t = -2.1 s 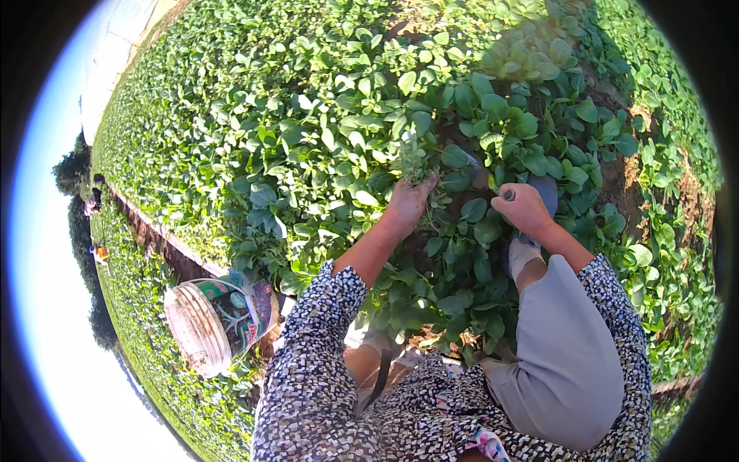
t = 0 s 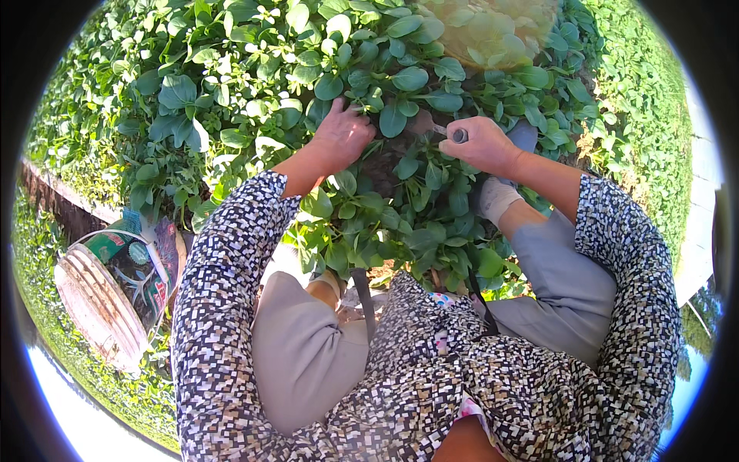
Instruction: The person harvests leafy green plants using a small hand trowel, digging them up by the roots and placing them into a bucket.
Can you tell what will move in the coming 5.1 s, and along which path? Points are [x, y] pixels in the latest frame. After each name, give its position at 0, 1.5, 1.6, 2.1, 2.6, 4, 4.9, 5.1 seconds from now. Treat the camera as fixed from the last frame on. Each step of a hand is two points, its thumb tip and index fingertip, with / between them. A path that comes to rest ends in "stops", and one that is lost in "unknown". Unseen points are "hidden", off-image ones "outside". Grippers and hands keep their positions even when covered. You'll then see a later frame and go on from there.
small metal hand trowel: [434, 127] [417, 111] [387, 115] [409, 97] [391, 101] [375, 112] [375, 105] [379, 127]
large bunch of leafy green plants: hidden [329, 82] [279, 95] [320, 72] [321, 64] [287, 83] [257, 75] [249, 84]
left hand: [361, 136]/[361, 131] [327, 102]/[325, 95] [314, 98]/[314, 93] [343, 84]/[337, 85] [346, 77]/[344, 67] [317, 124]/[317, 112] [276, 89]/[283, 88] [269, 84]/[274, 83]
right hand: [446, 145]/[462, 146] [413, 111]/[430, 116] [413, 115]/[429, 119] [431, 114]/[441, 112] [404, 114]/[415, 119] [393, 131]/[402, 132] [397, 113]/[414, 116] [415, 139]/[431, 133]

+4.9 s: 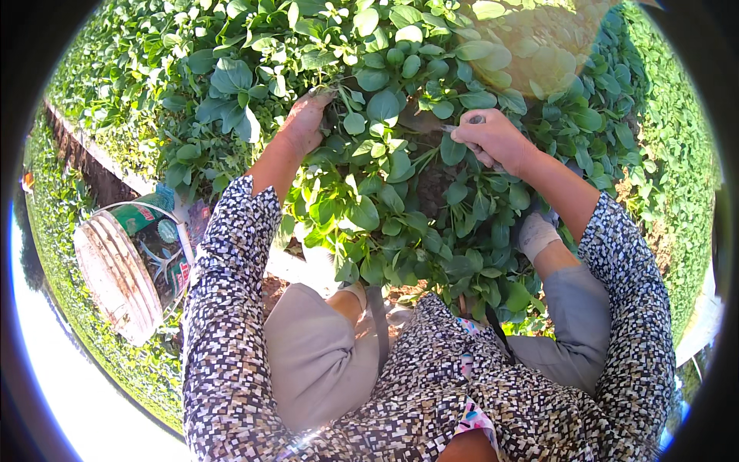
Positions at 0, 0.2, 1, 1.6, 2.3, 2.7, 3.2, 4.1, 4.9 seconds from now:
small metal hand trowel: [436, 125] [437, 147] [435, 147] [437, 141] [405, 145] [416, 132] [401, 133] [363, 120] [375, 142]
large bunch of leafy green plants: [318, 72] [308, 79] [371, 106] [339, 87] [350, 109] [332, 93] [332, 97] [322, 68] [298, 68]
left hand: [335, 89]/[341, 89] [328, 82]/[334, 82] [393, 143]/[380, 139] [353, 124]/[337, 99] [353, 138]/[349, 128] [335, 123]/[333, 106] [340, 132]/[332, 116] [325, 88]/[313, 89] [320, 84]/[305, 84]
right hand: [457, 136]/[473, 142] [471, 165]/[487, 162] [452, 169]/[466, 169] [464, 171]/[475, 172] [414, 164]/[429, 166] [431, 157]/[442, 160] [419, 165]/[428, 164] [368, 140]/[375, 143] [376, 163]/[384, 159]

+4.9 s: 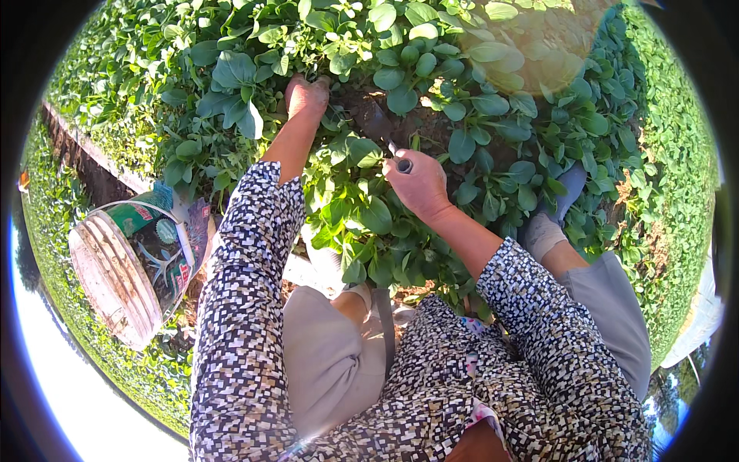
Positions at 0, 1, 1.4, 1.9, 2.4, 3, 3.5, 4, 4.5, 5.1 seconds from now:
small metal hand trowel: [387, 139] [364, 112] [380, 122] [353, 92] [414, 142] [413, 123] [443, 99] [470, 103] [447, 128] [441, 126]
large bunch of leafy green plants: [309, 60] [302, 60] [301, 57] [311, 46] [347, 69] [364, 60] [355, 65] [346, 59] [382, 60] [386, 49]
left hand: [331, 78]/[316, 76] [311, 72]/[305, 81] [325, 68]/[315, 77] [325, 63]/[312, 68] [371, 84]/[355, 83] [394, 91]/[386, 77] [374, 73]/[378, 81] [368, 72]/[371, 80] [398, 97]/[386, 83] [409, 80]/[395, 73]
right hand: [387, 160]/[394, 156] [367, 130]/[376, 131] [376, 137]/[385, 144] [357, 115]/[365, 117] [422, 178]/[435, 184] [421, 148]/[432, 154] [460, 141]/[469, 149] [478, 143]/[486, 150] [461, 163]/[468, 168] [457, 155]/[465, 159]

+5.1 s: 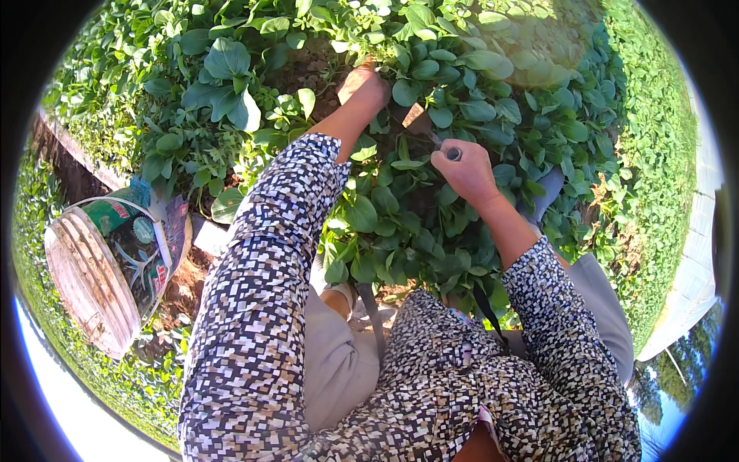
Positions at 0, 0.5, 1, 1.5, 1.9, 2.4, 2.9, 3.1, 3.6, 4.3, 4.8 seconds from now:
small metal hand trowel: [423, 127] [421, 130] [406, 115] [417, 102] [412, 88] [406, 82] [402, 106] [393, 97] [383, 109] [396, 119] [387, 119]
large bunch of leafy green plants: [367, 49] [365, 48] [348, 44] [306, 57] [358, 37] [380, 20] [315, 32] [319, 30] [310, 55] [243, 17] [24, 260]
left hand: [388, 81]/[374, 73] [378, 78]/[366, 77] [367, 78]/[355, 74] [327, 60]/[329, 64] [386, 64]/[363, 62] [396, 46]/[378, 45] [331, 43]/[331, 41] [313, 48]/[330, 43] [335, 76]/[321, 80] [226, 35]/[251, 28] [78, 199]/[55, 204]
right hand: [438, 155]/[445, 159] [427, 160]/[434, 166] [407, 136]/[416, 140] [431, 128]/[441, 135] [424, 104]/[429, 108] [407, 106]/[416, 111] [408, 138]/[415, 148] [399, 128]/[408, 136] [387, 141]/[400, 146] [400, 154]/[409, 159] [401, 145]/[406, 144]

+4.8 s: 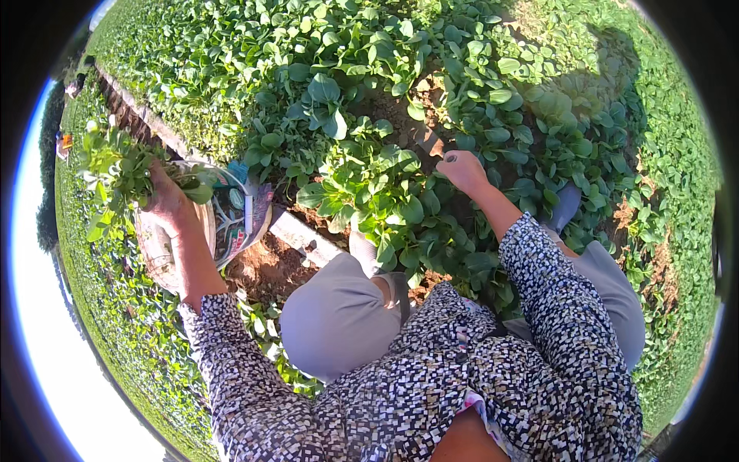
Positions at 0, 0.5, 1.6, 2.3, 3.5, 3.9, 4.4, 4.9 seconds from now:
small metal hand trowel: [433, 146] [421, 139] [415, 149] [387, 130] [430, 135] [451, 165] [450, 166] [436, 157]
large bunch of leafy green plants: [127, 171] [179, 208] hidden hidden hidden hidden hidden hidden
small bunch of thin green sprigs: hidden hidden [379, 137] hidden [336, 131] [387, 160] [375, 141] [379, 134]
left hand: [184, 156]/[161, 152] [320, 97]/[321, 78] [379, 142]/[375, 138] [354, 133]/[346, 123] [351, 132]/[350, 126] [387, 189]/[393, 189] [387, 158]/[382, 146] [388, 141]/[385, 134]
right hand: [443, 166]/[448, 167] [426, 159]/[432, 158] [424, 170]/[429, 170] [395, 148]/[404, 151] [453, 152]/[466, 154] [474, 189]/[481, 191] [465, 189]/[474, 192] [453, 163]/[459, 170]

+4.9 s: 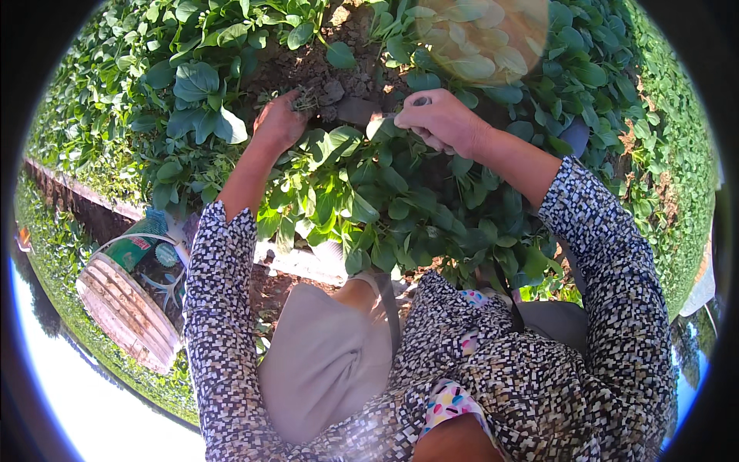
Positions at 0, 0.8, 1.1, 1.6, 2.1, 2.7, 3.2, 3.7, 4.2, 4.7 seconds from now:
small metal hand trowel: [379, 114] [456, 93] [457, 87] [464, 81] [401, 77] [368, 173] [374, 188] [390, 167] [384, 176] [362, 176]
small bunch of thin green sprigs: [296, 102] [369, 90] [360, 108] [346, 106] [192, 123] [296, 111] [291, 123] [291, 130] [289, 114] [282, 113]
left hand: [309, 107]/[304, 97] [392, 104]/[391, 113] [384, 103]/[388, 107] [376, 131]/[376, 117] [189, 117]/[203, 109] [303, 133]/[308, 123] [280, 138]/[280, 120] [322, 162]/[310, 146] [299, 149]/[300, 135] [285, 125]/[285, 112]
right hand: [405, 117]/[416, 124] [491, 122]/[504, 119] [495, 116]/[508, 115] [500, 111]/[511, 106] [457, 113]/[477, 108] [398, 197]/[414, 194] [406, 214]/[417, 210] [412, 187]/[426, 183] [384, 185]/[399, 183] [365, 188]/[376, 189]

